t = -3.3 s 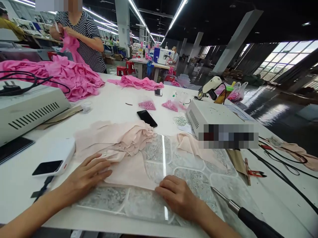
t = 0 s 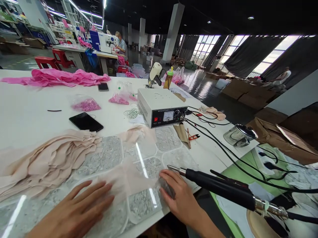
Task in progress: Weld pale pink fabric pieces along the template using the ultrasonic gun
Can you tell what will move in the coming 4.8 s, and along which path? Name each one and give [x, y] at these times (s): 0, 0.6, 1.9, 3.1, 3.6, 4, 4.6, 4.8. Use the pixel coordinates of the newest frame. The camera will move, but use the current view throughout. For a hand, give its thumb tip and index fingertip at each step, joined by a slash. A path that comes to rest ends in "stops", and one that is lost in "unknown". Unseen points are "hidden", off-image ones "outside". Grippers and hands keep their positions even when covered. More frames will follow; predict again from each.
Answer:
black ultrasonic welding gun: [222, 188] [222, 188] [222, 188] [222, 188] [224, 189] [221, 179] [213, 174] [213, 173]
right hand: [163, 186]/[157, 174] [166, 185]/[161, 177] [172, 187]/[163, 181] [182, 191]/[177, 187] [218, 186]/[214, 172] [228, 179]/[212, 169] [218, 177]/[205, 169] [216, 176]/[204, 168]

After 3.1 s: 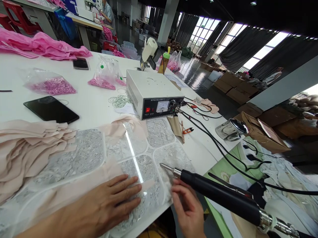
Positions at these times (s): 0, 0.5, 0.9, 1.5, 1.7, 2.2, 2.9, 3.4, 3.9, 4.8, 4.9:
black ultrasonic welding gun: [223, 196] [223, 197] [226, 193] [219, 188] [219, 188] [217, 187] [216, 186] [214, 186] [215, 186] [218, 184] [217, 183]
left hand: [127, 213]/[144, 203] [126, 213]/[143, 201] [127, 211]/[143, 200] [126, 212]/[142, 201] [126, 214]/[143, 201] [127, 212]/[142, 199] [128, 214]/[144, 201] [128, 213]/[143, 200] [128, 212]/[143, 196] [130, 198]/[146, 191] [130, 200]/[146, 191]
right hand: [173, 194]/[169, 189] [214, 189]/[210, 173] [231, 188]/[211, 174] [220, 188]/[204, 175] [219, 186]/[203, 174] [218, 186]/[202, 174] [217, 185]/[201, 173] [217, 186]/[201, 172] [216, 185]/[200, 172] [221, 185]/[205, 170] [219, 185]/[205, 170]

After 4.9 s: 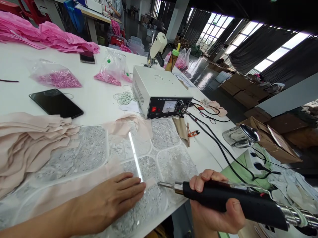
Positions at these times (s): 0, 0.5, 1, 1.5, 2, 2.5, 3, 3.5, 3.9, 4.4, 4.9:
pale pink fabric piece: [88, 183] [88, 183] [88, 183] [88, 183] [88, 183] [88, 183] [88, 183] [88, 183] [88, 183] [83, 188] [92, 191]
black ultrasonic welding gun: [234, 201] [232, 199] [229, 197] [226, 199] [224, 196] [222, 196] [216, 201] [220, 212] [217, 213] [227, 215] [240, 209]
left hand: [131, 204]/[148, 196] [129, 203]/[149, 195] [129, 204]/[148, 195] [133, 203]/[148, 195] [133, 203]/[147, 195] [132, 203]/[146, 196] [133, 202]/[147, 196] [134, 203]/[146, 196] [135, 204]/[144, 197] [137, 202]/[147, 197] [129, 187]/[145, 187]
right hand: [233, 201]/[215, 181] [231, 199]/[215, 179] [229, 198]/[209, 178] [221, 196]/[206, 184] [216, 192]/[203, 179] [213, 190]/[200, 181] [206, 195]/[192, 183] [214, 209]/[195, 192] [208, 209]/[193, 195] [213, 206]/[200, 188] [212, 194]/[205, 179]

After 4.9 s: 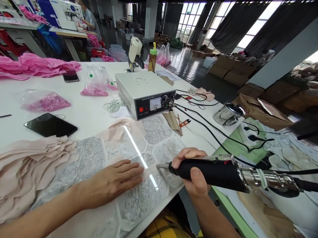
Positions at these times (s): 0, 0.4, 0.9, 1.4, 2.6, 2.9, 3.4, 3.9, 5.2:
pale pink fabric piece: [99, 195] [97, 194] [103, 190] [103, 187] [94, 202] stops
black ultrasonic welding gun: [213, 173] [213, 166] [213, 162] [212, 160] [206, 155] [208, 157] [201, 165] [198, 165] [184, 175]
left hand: [129, 183]/[145, 180] [131, 181]/[141, 179] [133, 181]/[131, 184] [132, 186]/[128, 181] [127, 188]/[132, 179] [126, 189]/[131, 179] [126, 191]/[129, 180] [127, 190]/[127, 179] [128, 190]/[123, 178]
right hand: [192, 168]/[186, 158] [194, 160]/[189, 153] [193, 157]/[188, 149] [192, 156]/[187, 149] [191, 151]/[185, 146] [196, 154]/[187, 148] [190, 163]/[181, 153] [186, 164]/[178, 157] [173, 174]/[166, 166]

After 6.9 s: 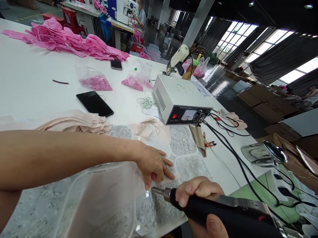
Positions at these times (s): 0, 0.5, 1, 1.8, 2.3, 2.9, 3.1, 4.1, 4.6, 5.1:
pale pink fabric piece: [113, 192] [113, 192] [113, 192] [131, 184] [141, 185] [146, 188] [148, 187] [144, 186] [143, 184] [143, 184]
black ultrasonic welding gun: [225, 214] [222, 214] [247, 221] [281, 232] [241, 196] [227, 182] [228, 182] [225, 187] [223, 185] [223, 184]
left hand: [147, 190]/[146, 176] [145, 189]/[146, 178] [145, 189]/[147, 179] [150, 215]/[167, 199] [139, 201]/[156, 186] [147, 187]/[162, 177] [150, 186]/[164, 174] [150, 185]/[161, 175] [146, 187]/[160, 176] [147, 188]/[161, 176]

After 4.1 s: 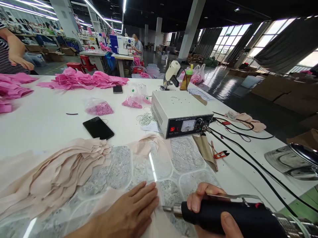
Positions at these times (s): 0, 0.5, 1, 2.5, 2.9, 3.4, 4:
black ultrasonic welding gun: [231, 219] [227, 216] [227, 215] [224, 201] [227, 199] stops
right hand: [226, 211]/[209, 194] [225, 213]/[207, 194] [227, 211]/[206, 193] [210, 190]/[201, 180] [214, 188]/[203, 176] [214, 188]/[204, 177] [212, 187]/[201, 175]

